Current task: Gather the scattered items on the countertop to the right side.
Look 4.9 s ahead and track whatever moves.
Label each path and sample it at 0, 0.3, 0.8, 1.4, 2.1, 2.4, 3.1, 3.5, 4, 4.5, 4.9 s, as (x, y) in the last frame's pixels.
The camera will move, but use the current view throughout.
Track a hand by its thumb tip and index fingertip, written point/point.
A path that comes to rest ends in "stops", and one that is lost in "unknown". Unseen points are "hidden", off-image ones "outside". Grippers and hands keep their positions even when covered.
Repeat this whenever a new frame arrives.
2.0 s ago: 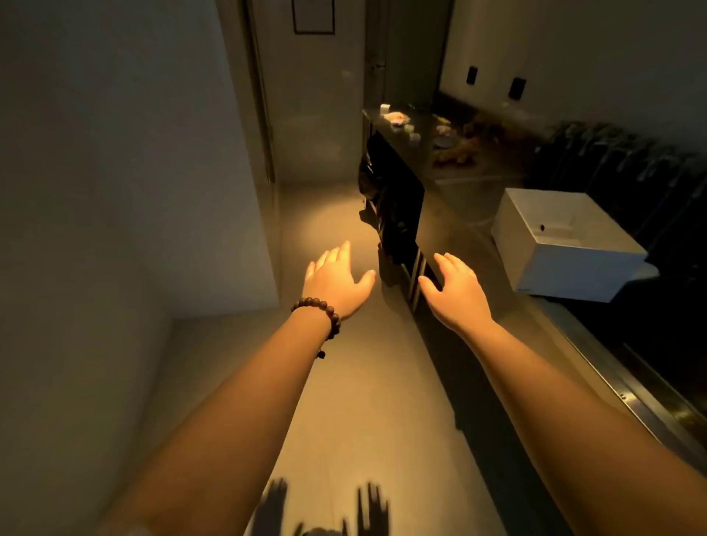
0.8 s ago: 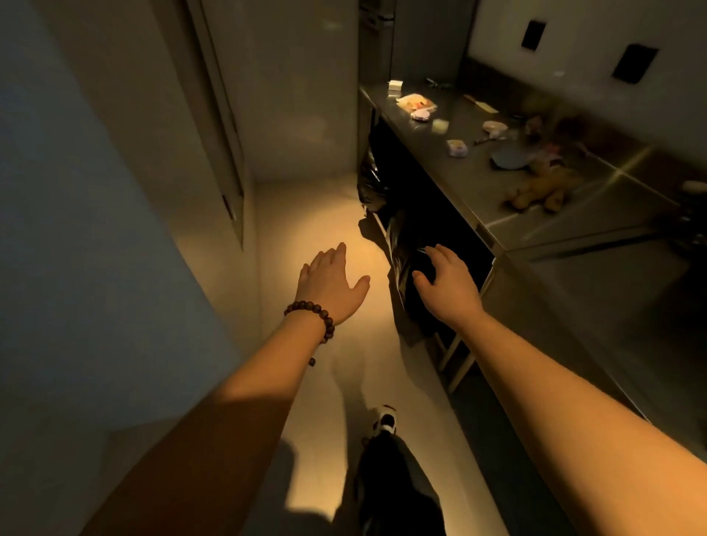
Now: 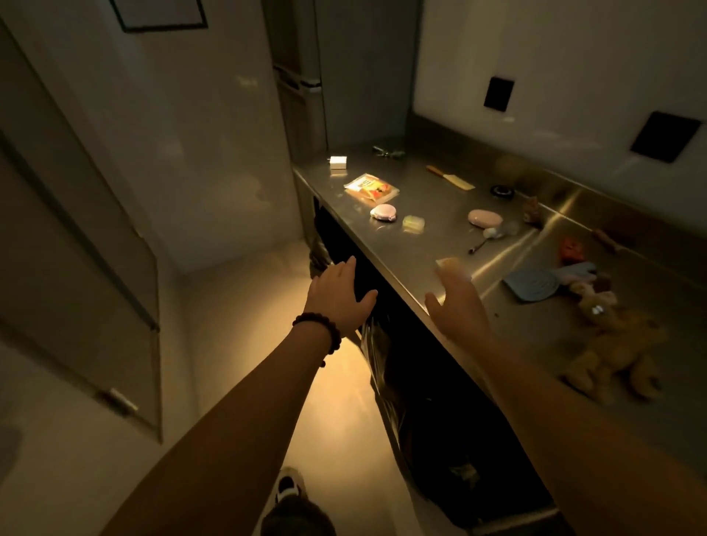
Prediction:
cartoon tissue pack: (447, 263) (447, 263) (447, 263) (447, 263) (465, 265) (528, 325) (532, 375) stops
small translucent green case: (413, 224) (413, 224) (413, 224) (428, 226) (449, 227) (488, 272) (495, 307) stops
brown teddy bear: (616, 348) (616, 348) (616, 348) (616, 348) (616, 348) (616, 348) (598, 309) (605, 294) (580, 281) (590, 278) (564, 187)
blue hairbrush: (541, 281) (541, 281) (541, 281) (541, 281) (541, 281) (541, 281) (541, 281) (541, 277) (541, 273) (544, 272) (533, 257)
left hand: (374, 288)/(352, 254) (380, 237)/(373, 211) (390, 216)/(396, 197) (414, 227)/(423, 206) (447, 232)/(455, 224) (485, 276)/(501, 269) (528, 297)/(547, 264) (530, 304)/(540, 260) (526, 303)/(537, 260) (531, 305)/(538, 266) (520, 285)/(527, 254)
right hand: (428, 292)/(434, 270) (428, 250)/(439, 234) (431, 232)/(446, 220) (437, 257)/(466, 242) (458, 263)/(488, 257) (519, 317)/(558, 323) (575, 323)/(633, 332) (606, 334)/(621, 331) (589, 342)/(631, 363) (606, 380)/(665, 395) (563, 295)/(595, 288)

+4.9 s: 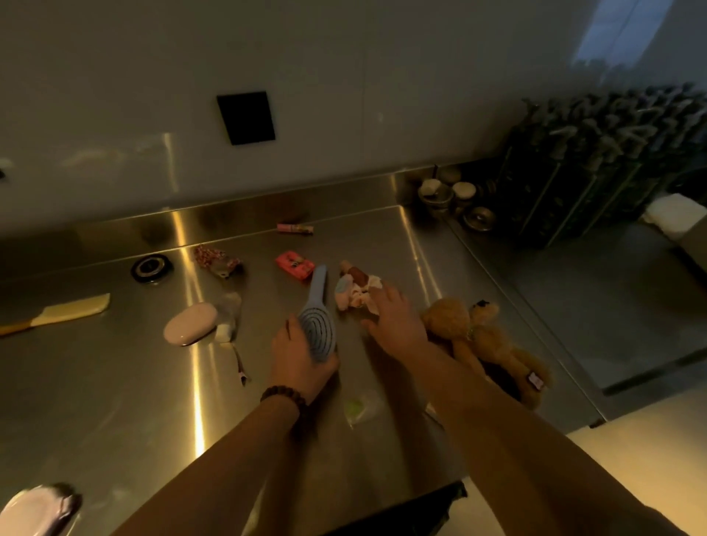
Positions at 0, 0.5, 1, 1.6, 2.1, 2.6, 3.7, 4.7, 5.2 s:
small translucent green case: (361, 410) (361, 410) (361, 410) (361, 410) (361, 410) hidden (414, 384) hidden hidden
blue hairbrush: (316, 320) (350, 306) (423, 325) (437, 331) (438, 341) (414, 335) stops
pale pink scrunchie: (359, 292) (408, 299) (472, 366) (476, 375) stops
brownish lip gloss tube: (353, 272) (353, 272) (353, 272) (353, 272) (353, 272) (342, 281) (431, 293) hidden hidden
round lilac compact: (35, 513) (35, 513) (35, 513) (35, 513) (35, 513) (35, 513) (35, 513) (35, 513) (101, 439)
thin pink stick tool: (239, 366) (239, 366) (239, 366) (239, 366) (239, 366) (239, 366) (239, 366) (208, 345) (192, 334)
left hand: (337, 353)/(296, 316) (368, 349)/(335, 302) (429, 373)/(402, 308) (409, 305)/(400, 299) (422, 339)/(405, 319) (374, 376)/(345, 324) (411, 392)/(401, 368) (118, 476)/(26, 471) (118, 433)/(78, 424)
right hand: (366, 318)/(371, 287) (433, 307)/(428, 287) (489, 390)/(491, 365) (477, 338)/(474, 322) (467, 353)/(469, 324) (343, 291)/(355, 275) (427, 310)/(425, 291) (206, 376)/(227, 340) (209, 338)/(202, 331)

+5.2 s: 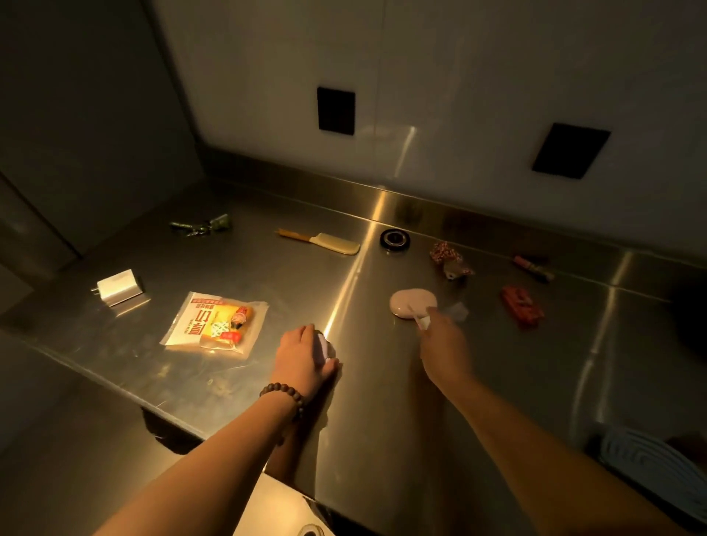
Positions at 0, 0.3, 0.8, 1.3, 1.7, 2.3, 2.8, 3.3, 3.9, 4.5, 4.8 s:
round lilac compact: (319, 348) (346, 327) (350, 311) (412, 314) (554, 383) (563, 411) (592, 434) (582, 424) stops
thin pink stick tool: (415, 314) (405, 298) (396, 296) (463, 293) (638, 370) (610, 398) (632, 426) hidden hidden (632, 421) (632, 421)
pink oval case: (413, 303) (413, 303) (401, 301) (466, 296) (642, 376) (617, 403) (641, 412) hidden hidden (639, 412) (639, 412)
small clear bottle with white cap: (451, 314) (451, 314) (451, 314) (451, 314) (451, 314) (451, 314) (451, 314) (469, 318) (491, 323) (593, 376) (587, 371)
small red packet: (521, 306) (521, 306) (521, 306) (521, 306) (521, 306) (521, 306) (521, 306) (521, 306) (535, 306) (704, 424) (692, 425)
left hand: (337, 354)/(317, 330) (362, 327)/(345, 296) (360, 311)/(347, 279) (425, 321)/(416, 285) (581, 407)/(569, 357) (594, 430)/(583, 377) (634, 464)/(601, 394) (484, 335)/(473, 295) (489, 330)/(483, 321) (589, 379)/(590, 358) (597, 377)/(596, 361)
right hand: (427, 326)/(423, 316) (416, 307)/(411, 289) (386, 316)/(404, 273) (452, 302)/(476, 276) (631, 393)/(650, 360) (620, 419)/(618, 376) (647, 415)/(647, 412) (534, 335)/(544, 310) (541, 321)/(538, 298) (699, 431)/(697, 414) (705, 440)/(696, 422)

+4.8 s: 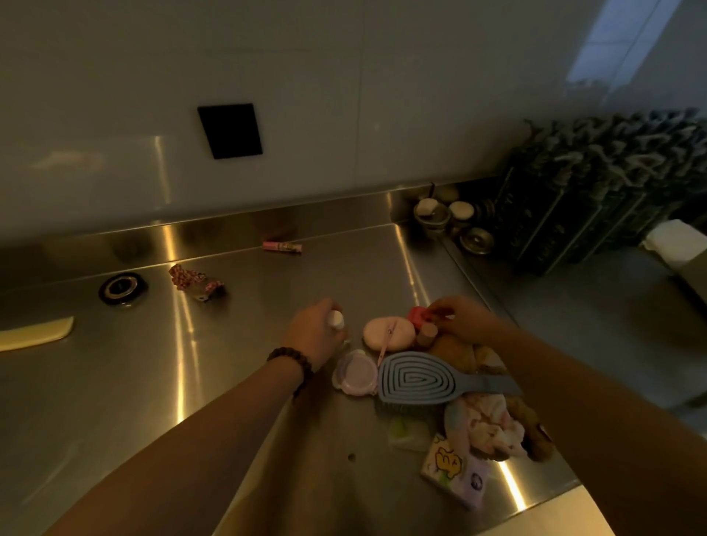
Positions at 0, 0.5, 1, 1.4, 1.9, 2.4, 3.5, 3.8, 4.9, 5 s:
small clear bottle with white cap: (337, 326) (348, 327) stops
small doll in red checked cloth: (197, 283) (197, 283) (198, 278) (214, 287) (266, 271) (415, 314) (429, 347) (411, 366) stops
pink lip balm stick: (282, 246) (282, 246) (278, 244) (279, 250) (335, 246) (467, 272) (481, 323) hidden hidden hidden
left hand: (346, 327)/(340, 313) (358, 336)/(349, 312) (231, 289)/(204, 262) (224, 287)/(201, 267) (280, 279)/(264, 260) (424, 331)/(408, 309) (441, 359)/(422, 310) (394, 329)/(371, 288) outside outside
right hand: (430, 324)/(424, 313) (396, 290)/(388, 278) (296, 263)/(287, 247) (288, 252)/(281, 245) (340, 259)/(335, 250) (459, 290)/(466, 274) (471, 329)/(474, 287) (399, 287)/(399, 241) outside outside

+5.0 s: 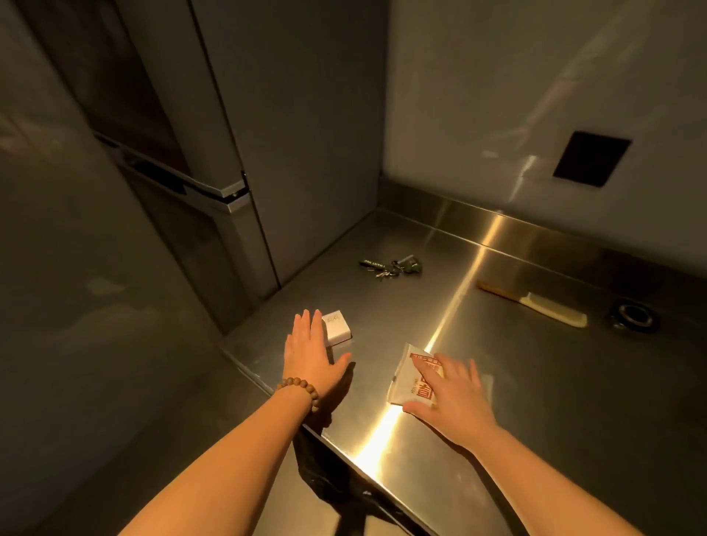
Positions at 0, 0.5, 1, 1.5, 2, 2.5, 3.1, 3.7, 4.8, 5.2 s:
white charger plug: (335, 327) (385, 348) (699, 514) outside outside outside outside stops
white and yellow snack packet: (428, 380) (476, 391) outside hidden hidden outside outside stops
keys with green keychain: (392, 267) (392, 267) (392, 267) (392, 267) (392, 267) (392, 267) (392, 267) (392, 267) (464, 273) (558, 292)
cream comb with wooden handle: (534, 304) (534, 304) (534, 304) (534, 304) (534, 304) (534, 304) (534, 304) (534, 304) (540, 307) (651, 313)
left hand: (352, 350)/(317, 311) (394, 355)/(377, 333) (701, 532)/(668, 470) outside outside outside outside (491, 343)/(466, 313) (468, 271)/(466, 265) (569, 291)/(565, 285)
right hand: (403, 399)/(415, 352) (457, 404)/(470, 372) outside unknown

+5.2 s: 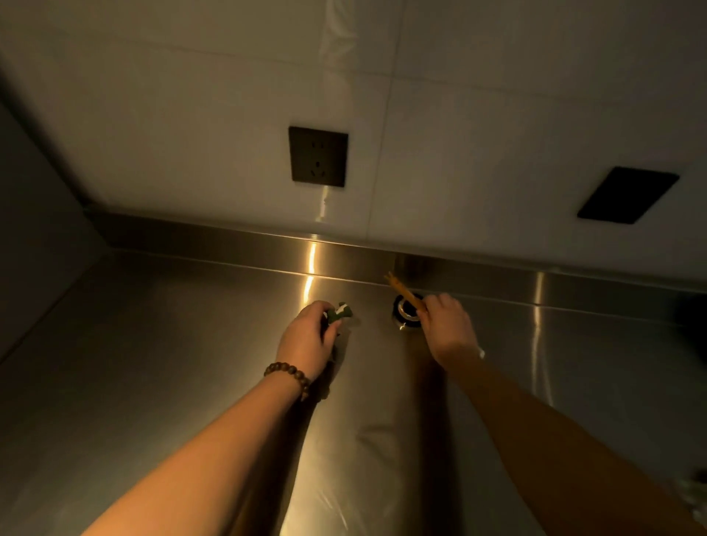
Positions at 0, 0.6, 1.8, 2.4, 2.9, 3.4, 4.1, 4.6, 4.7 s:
keys with green keychain: (335, 316) (347, 321) outside outside outside outside stops
cream comb with wooden handle: (421, 306) (419, 319) outside outside outside outside outside outside outside
round black disc with silver ring: (409, 309) (408, 306) outside outside outside outside outside outside hidden
left hand: (340, 318)/(336, 310) (346, 323)/(340, 314) outside outside outside outside outside outside outside
right hand: (421, 309)/(424, 305) (395, 317)/(402, 290) outside outside outside outside outside outside outside

